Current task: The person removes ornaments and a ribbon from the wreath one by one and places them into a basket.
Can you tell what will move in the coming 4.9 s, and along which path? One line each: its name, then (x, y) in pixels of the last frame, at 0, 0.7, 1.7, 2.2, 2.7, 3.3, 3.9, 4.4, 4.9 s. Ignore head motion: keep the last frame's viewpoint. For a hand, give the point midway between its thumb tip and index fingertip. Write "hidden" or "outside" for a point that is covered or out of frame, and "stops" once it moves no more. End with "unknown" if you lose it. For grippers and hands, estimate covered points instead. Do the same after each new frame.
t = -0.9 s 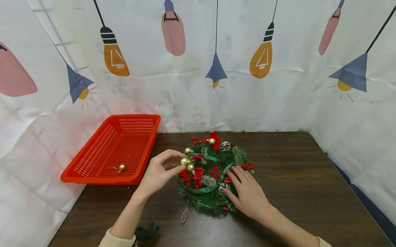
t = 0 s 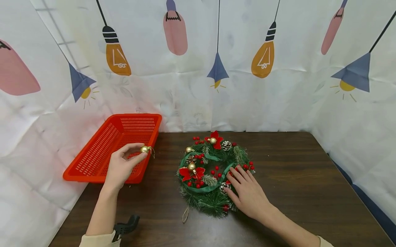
small gold ball ornament: (144, 150) (123, 150) (138, 167) stops
left hand: (137, 151) (116, 150) (126, 152) (150, 156) (166, 158) (184, 165) (187, 169) (187, 171) (191, 171)

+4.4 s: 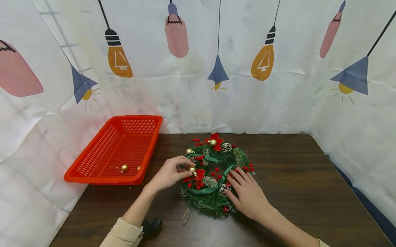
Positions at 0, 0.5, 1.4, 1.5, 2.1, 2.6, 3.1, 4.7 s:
small gold ball ornament: (192, 169) (196, 170) (192, 161) (189, 160) (172, 155) (153, 150) (141, 150) hidden
left hand: (187, 172) (191, 172) (187, 163) (184, 162) (166, 156) (146, 151) (133, 150) (132, 149)

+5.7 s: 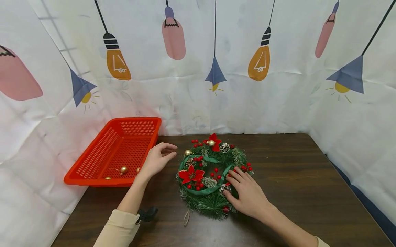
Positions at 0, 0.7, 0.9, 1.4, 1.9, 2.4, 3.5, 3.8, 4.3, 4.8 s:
small gold ball ornament: (187, 153) (187, 153) (188, 153) (188, 150) (190, 151) (192, 155) (196, 160) (194, 161) (187, 159) (173, 155)
left hand: (169, 152) (181, 153) (182, 153) (183, 152) (186, 152) (188, 156) (190, 161) (190, 163) (182, 160) (168, 155)

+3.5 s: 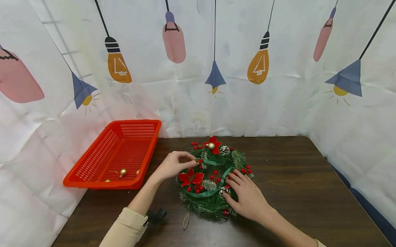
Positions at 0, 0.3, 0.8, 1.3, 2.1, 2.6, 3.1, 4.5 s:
small gold ball ornament: (196, 163) (194, 163) (186, 161) (173, 157) (143, 150) (127, 153) (124, 159) hidden
left hand: (190, 163) (190, 165) (182, 162) (168, 157) (135, 149) (120, 152) (117, 158) (159, 150)

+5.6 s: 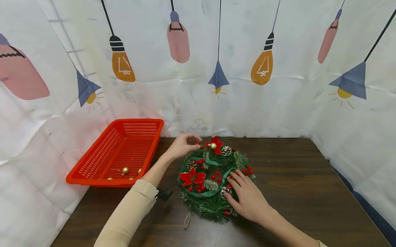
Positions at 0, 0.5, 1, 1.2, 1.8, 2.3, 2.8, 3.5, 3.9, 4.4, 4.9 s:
small gold ball ornament: (213, 145) (213, 145) (213, 145) (213, 145) (213, 146) (212, 143) (209, 139) (202, 136) (199, 136) (195, 136) (190, 137)
left hand: (195, 145) (202, 142) (205, 143) (207, 144) (209, 147) (208, 144) (205, 139) (198, 136) (195, 136) (190, 136) (186, 137)

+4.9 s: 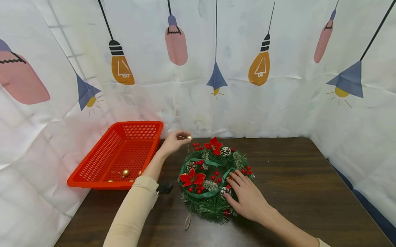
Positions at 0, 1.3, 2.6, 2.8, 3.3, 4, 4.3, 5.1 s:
small gold ball ornament: (189, 138) (163, 140) (135, 154) (141, 165) stops
left hand: (185, 138) (157, 140) (126, 153) (129, 155) (141, 155) (160, 160) (169, 163) (175, 170)

